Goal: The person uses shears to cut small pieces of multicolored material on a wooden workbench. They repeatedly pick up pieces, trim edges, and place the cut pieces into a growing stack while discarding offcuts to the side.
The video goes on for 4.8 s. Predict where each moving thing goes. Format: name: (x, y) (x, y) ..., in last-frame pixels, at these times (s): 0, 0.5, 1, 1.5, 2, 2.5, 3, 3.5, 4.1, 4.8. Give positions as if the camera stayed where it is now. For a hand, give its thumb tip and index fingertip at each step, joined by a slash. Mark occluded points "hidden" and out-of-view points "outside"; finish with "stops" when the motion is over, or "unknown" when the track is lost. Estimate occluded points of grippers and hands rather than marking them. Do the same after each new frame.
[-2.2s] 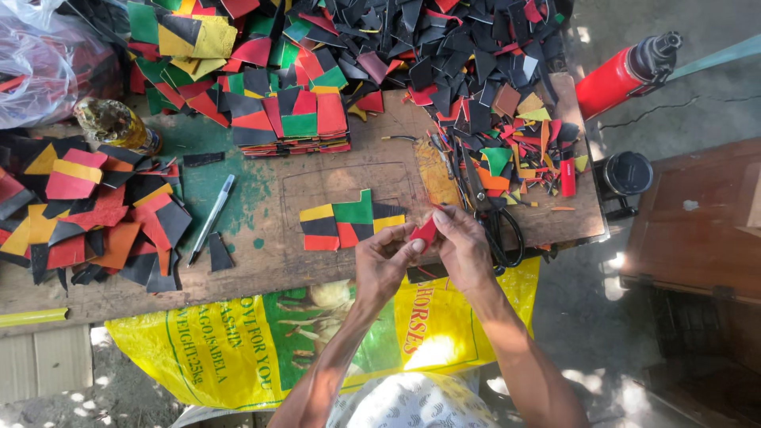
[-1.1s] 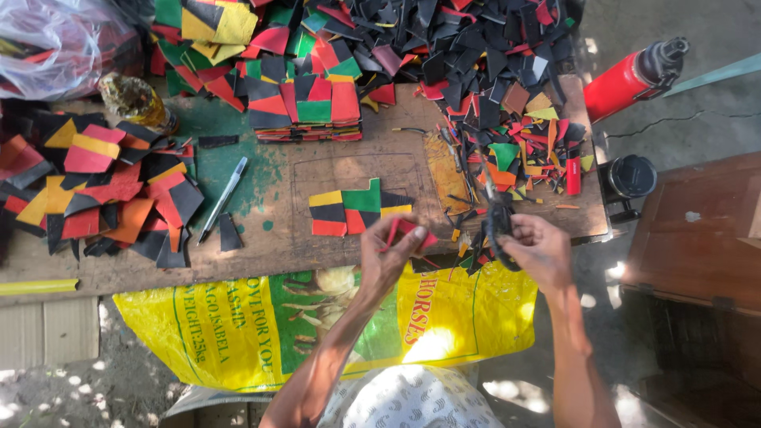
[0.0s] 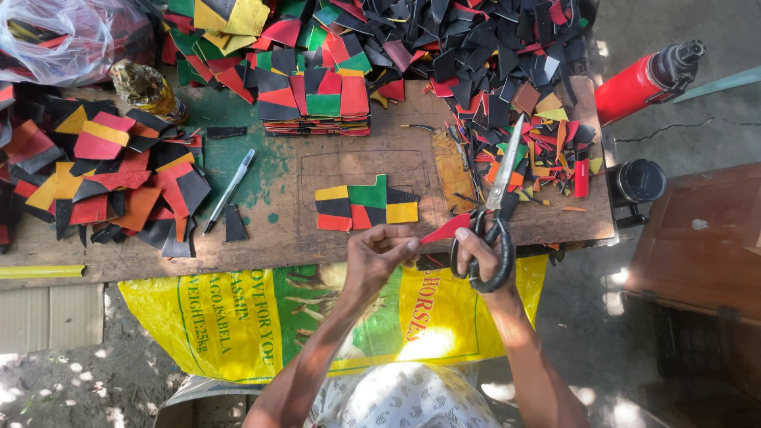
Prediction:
small red leather piece: (448, 228) (435, 221) (420, 183) (424, 191) (429, 208) (426, 209) (431, 208) (456, 178) (410, 166) (427, 181)
black-handled metal shears: (492, 208) (470, 201) (468, 250) (443, 261) (434, 254) (432, 254) (435, 252) (464, 226) (459, 237) (442, 237)
left hand: (415, 241)/(412, 232) (413, 228)/(414, 210) (408, 198)/(408, 180) (419, 208)/(409, 171) (426, 213)/(423, 193) (423, 213)/(420, 190) (429, 212)/(426, 188) (452, 182)/(451, 158) (404, 172)/(400, 173) (420, 186)/(414, 189)
right hand: (464, 234)/(470, 237) (444, 226)/(445, 229) (442, 284)/(447, 281) (417, 291)/(425, 283) (409, 281)/(418, 276) (411, 280)/(420, 279) (416, 275)/(422, 279) (435, 249)/(436, 261) (421, 269)/(427, 257) (420, 258)/(423, 263)

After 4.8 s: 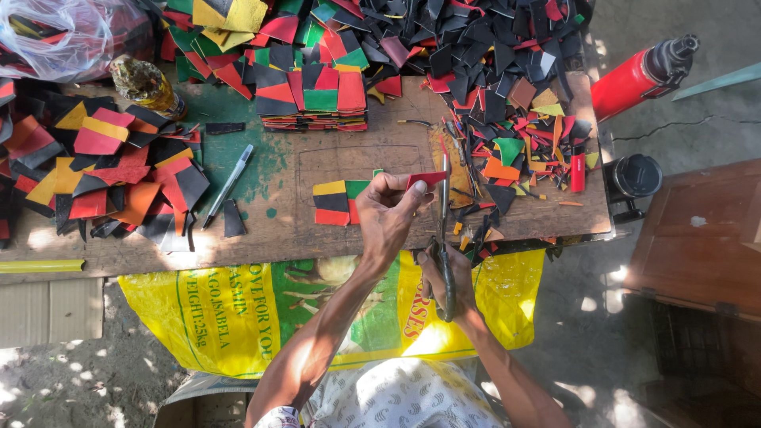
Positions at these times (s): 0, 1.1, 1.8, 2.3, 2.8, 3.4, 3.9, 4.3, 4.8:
small red leather piece: (427, 180) (414, 175) (412, 182) (414, 183) (410, 169) (411, 183) stops
black-handled metal shears: (442, 235) (494, 192) stops
left hand: (420, 184)/(414, 187) (407, 167)/(411, 155) (404, 172)/(409, 161) (405, 174)/(412, 160) (401, 172)/(408, 150) (400, 175)/(407, 163) (404, 175)/(409, 164) (400, 168)/(410, 160) (395, 175)/(400, 176)
right hand: (420, 256)/(423, 262) (490, 231)/(502, 212) (424, 215)/(426, 206) (470, 213)/(474, 204) (495, 237)/(515, 209) (411, 215)/(414, 200) stops

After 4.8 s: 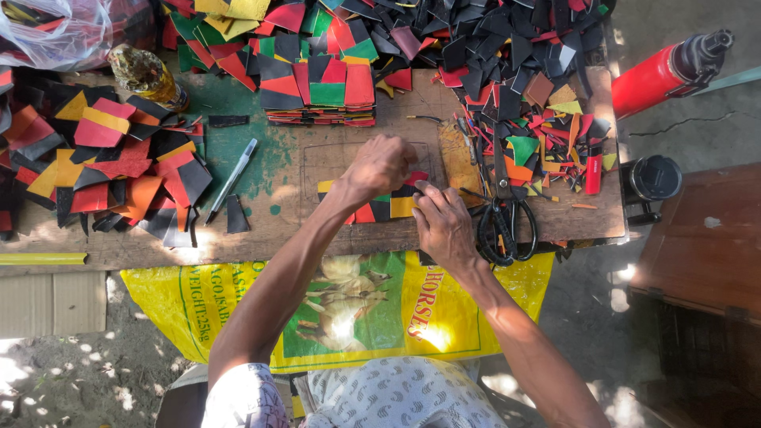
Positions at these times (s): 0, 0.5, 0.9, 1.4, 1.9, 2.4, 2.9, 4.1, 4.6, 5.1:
small red leather piece: (416, 178) (416, 150) (389, 170) (398, 185) (421, 193) (429, 200) (429, 200) (421, 174) (420, 180) (417, 179)
black-handled metal shears: (502, 188) (502, 188) (505, 194) (581, 216) (452, 251) (446, 254) (447, 254) (516, 184) stops
left hand: (399, 169)/(404, 170) (404, 158)/(411, 149) (389, 168)/(384, 165) (403, 182)/(397, 182) (427, 190)/(420, 190) (434, 197)/(426, 196) (437, 197)/(430, 197) (404, 165)/(414, 168) (405, 171)/(414, 172) (404, 175)/(405, 173)
right hand: (415, 210)/(417, 198) (452, 211)/(454, 204) (500, 244)/(520, 215) (533, 241)/(551, 233) (428, 281)/(437, 284) (423, 274)/(430, 281) (422, 273)/(430, 282) (482, 208)/(487, 203) (411, 219)/(410, 201) (410, 219)/(412, 199)

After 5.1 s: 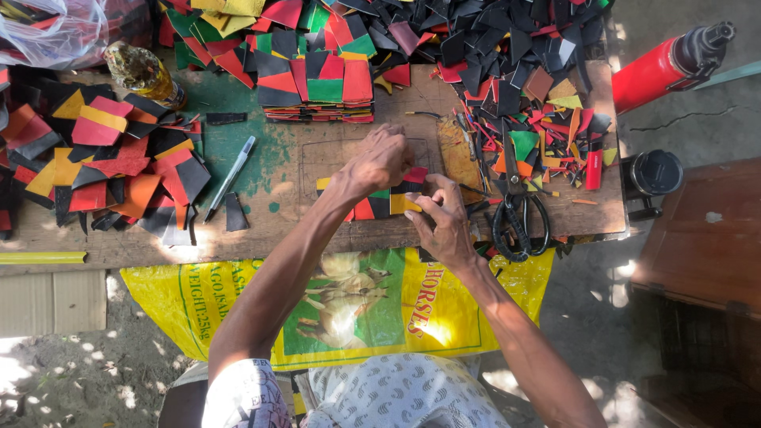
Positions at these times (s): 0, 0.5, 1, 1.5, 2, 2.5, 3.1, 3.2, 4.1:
left hand: (402, 171)/(403, 169) (392, 159)/(401, 154) (391, 210)/(392, 191) (390, 220)/(393, 193) (377, 217)/(386, 186) (393, 219)/(393, 198) (393, 220)/(394, 199) (393, 220)/(394, 199) (382, 226)/(391, 196)
right hand: (408, 215)/(410, 195) (408, 216)/(411, 195) (410, 217)/(405, 191) (407, 217)/(406, 193) (407, 217)/(405, 200) (425, 188)/(416, 177) (412, 179)/(396, 169) (411, 180)/(393, 172) (429, 170)/(412, 160)

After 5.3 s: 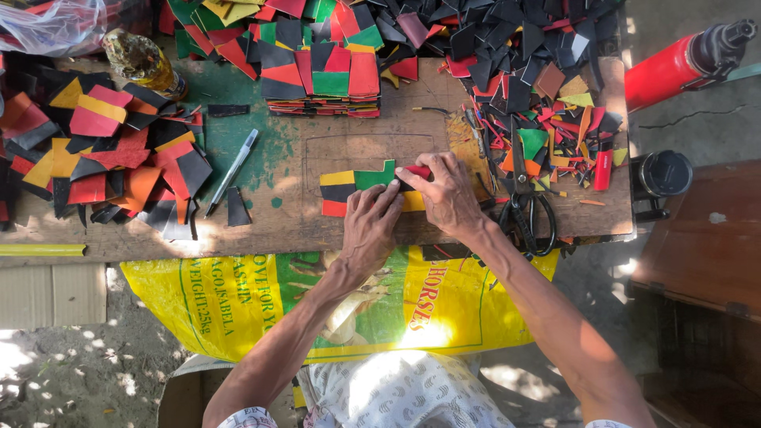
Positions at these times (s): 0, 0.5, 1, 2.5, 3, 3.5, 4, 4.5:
small red leather piece: (416, 172) (415, 174) (435, 198) (429, 170) (424, 176) (422, 175) (422, 174) (413, 174)
left hand: (390, 223)/(399, 197) (392, 222)/(401, 196) (426, 211)/(414, 187) (416, 160)/(422, 156) (412, 163)/(413, 157) (413, 157)/(410, 160) (405, 159)/(407, 163) (352, 209)/(357, 176)
right hand: (423, 188)/(399, 172) (416, 174)/(412, 164) (446, 207)/(445, 199) (434, 213)/(433, 200) (417, 213)/(417, 197) (419, 214)/(401, 188) (416, 212)/(401, 183) (416, 209)/(404, 186)

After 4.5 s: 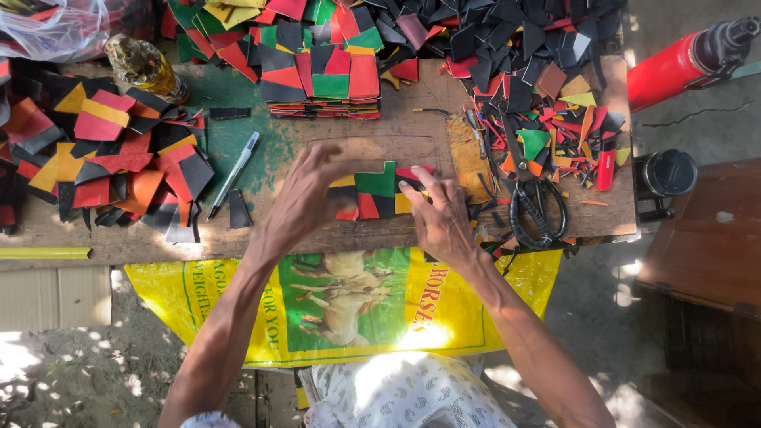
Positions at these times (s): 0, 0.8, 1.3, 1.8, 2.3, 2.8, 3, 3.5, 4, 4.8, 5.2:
small red leather piece: (414, 172) (413, 175) (413, 175) (431, 159) (429, 193) (418, 189) stops
black-handled metal shears: (524, 171) (524, 171) (524, 171) (524, 171) (526, 178) (545, 237) (467, 261) (442, 252) (443, 251) (446, 253) (507, 219)
left hand: (351, 208)/(356, 174) (350, 222)/(352, 195) (353, 222)/(355, 195) (403, 227)/(406, 201) (422, 195)/(425, 181) (428, 193)/(425, 183) (432, 195)/(430, 185) stops
right hand: (416, 208)/(404, 184) (409, 212)/(404, 189) (427, 185)/(420, 169) (436, 170)/(440, 160) (524, 218)/(546, 199) (511, 270)/(515, 267) (442, 283)/(448, 284) (423, 276)/(428, 279) (424, 275)/(430, 280) (425, 273)/(433, 287) (479, 238)/(495, 247)

